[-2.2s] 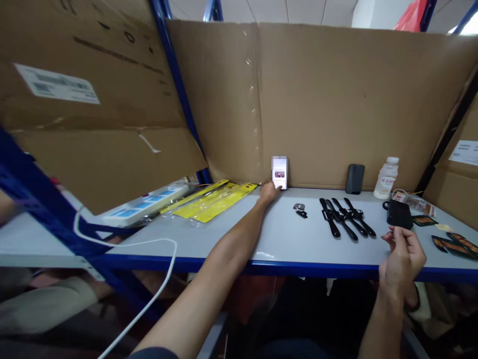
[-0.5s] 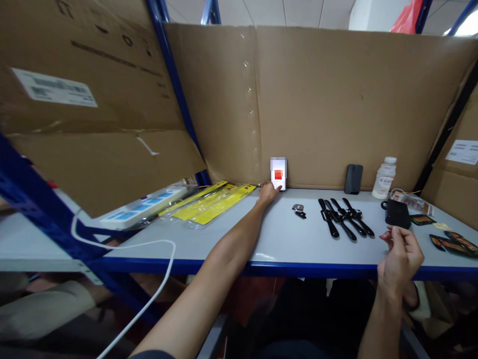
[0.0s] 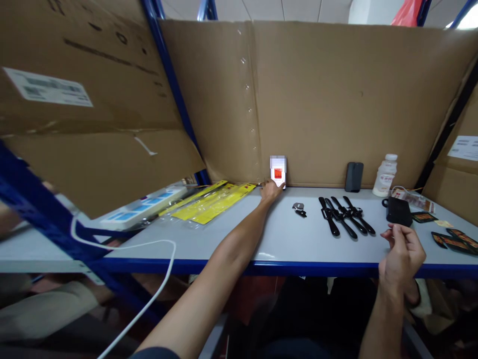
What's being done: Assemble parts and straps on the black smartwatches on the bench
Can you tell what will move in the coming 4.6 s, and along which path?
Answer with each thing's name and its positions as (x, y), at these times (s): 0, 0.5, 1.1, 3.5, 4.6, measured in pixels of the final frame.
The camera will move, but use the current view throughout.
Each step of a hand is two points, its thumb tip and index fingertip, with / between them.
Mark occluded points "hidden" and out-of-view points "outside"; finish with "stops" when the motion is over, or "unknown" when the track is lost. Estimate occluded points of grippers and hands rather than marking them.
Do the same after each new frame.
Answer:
left hand: (285, 183)/(272, 181) (284, 183)/(272, 181) (284, 184)/(271, 182) (291, 210)/(294, 212) (295, 212)/(296, 206)

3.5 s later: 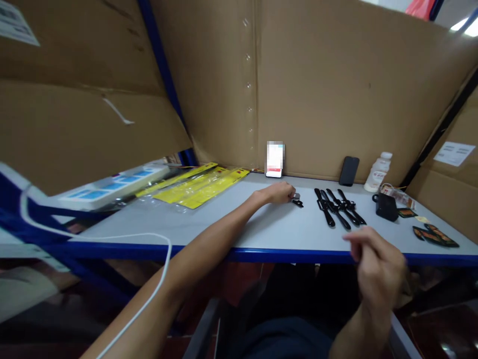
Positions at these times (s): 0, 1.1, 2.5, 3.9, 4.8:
black watch strap with frame: (323, 206) (318, 211) (327, 224) stops
silver watch face plate: (296, 196) (287, 198) (323, 219) stops
left hand: (287, 201)/(289, 203) (290, 203)/(291, 196) (322, 215)/(326, 218) (283, 203)/(283, 203) (295, 208)/(296, 204)

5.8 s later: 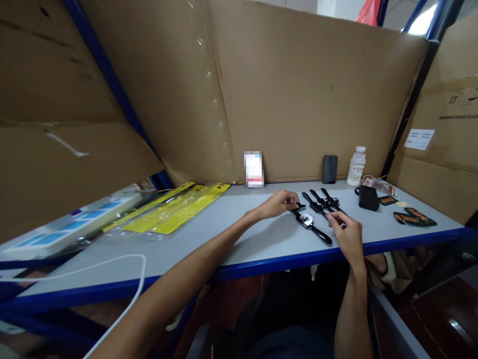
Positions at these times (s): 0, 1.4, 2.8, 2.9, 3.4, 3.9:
small black watch part: (298, 207) (303, 222) stops
left hand: (297, 206)/(296, 208) (267, 208)/(269, 207) (307, 215)/(308, 219) (308, 215)/(309, 219) (306, 216)/(307, 220) (305, 217)/(306, 222)
right hand: (329, 215)/(327, 221) (328, 215)/(325, 221) (317, 234)/(314, 230) stops

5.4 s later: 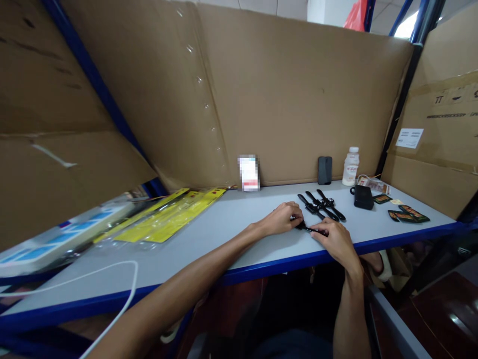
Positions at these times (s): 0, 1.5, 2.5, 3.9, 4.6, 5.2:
left hand: (299, 219)/(303, 224) (291, 219)/(308, 221) (289, 216)/(309, 214) (294, 216)/(306, 218) (292, 216)/(299, 222) (288, 215)/(295, 220)

